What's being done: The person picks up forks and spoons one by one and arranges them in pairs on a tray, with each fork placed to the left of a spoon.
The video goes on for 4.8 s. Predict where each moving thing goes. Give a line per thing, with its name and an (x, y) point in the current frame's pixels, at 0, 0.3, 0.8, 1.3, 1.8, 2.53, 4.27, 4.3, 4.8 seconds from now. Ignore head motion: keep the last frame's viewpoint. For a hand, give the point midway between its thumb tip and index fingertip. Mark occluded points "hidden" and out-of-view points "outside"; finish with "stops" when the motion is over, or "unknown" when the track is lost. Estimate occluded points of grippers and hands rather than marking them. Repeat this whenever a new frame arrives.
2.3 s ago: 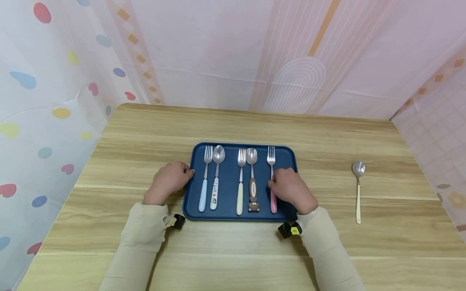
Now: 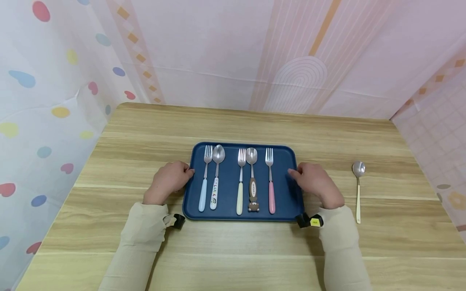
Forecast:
spoon with thin cream handle: (358, 192) (358, 192) (358, 192) (358, 192) (358, 192) (358, 192) (333, 180) (330, 179) (306, 175)
right hand: (282, 176) (301, 172) (327, 174) (343, 179) (349, 186) (346, 192) (321, 173) (318, 173) (295, 170)

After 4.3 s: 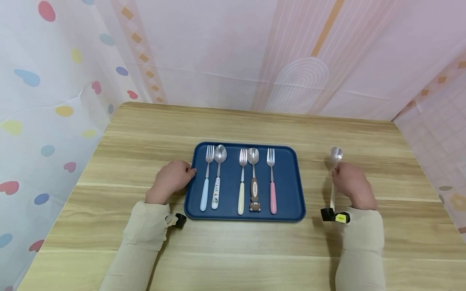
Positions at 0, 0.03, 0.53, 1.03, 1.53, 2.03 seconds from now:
spoon with thin cream handle: (334, 180) (331, 179) (308, 176) (292, 178) (286, 179) (282, 180)
right hand: (323, 174) (320, 173) (296, 170) (280, 173) (275, 175) (272, 175)

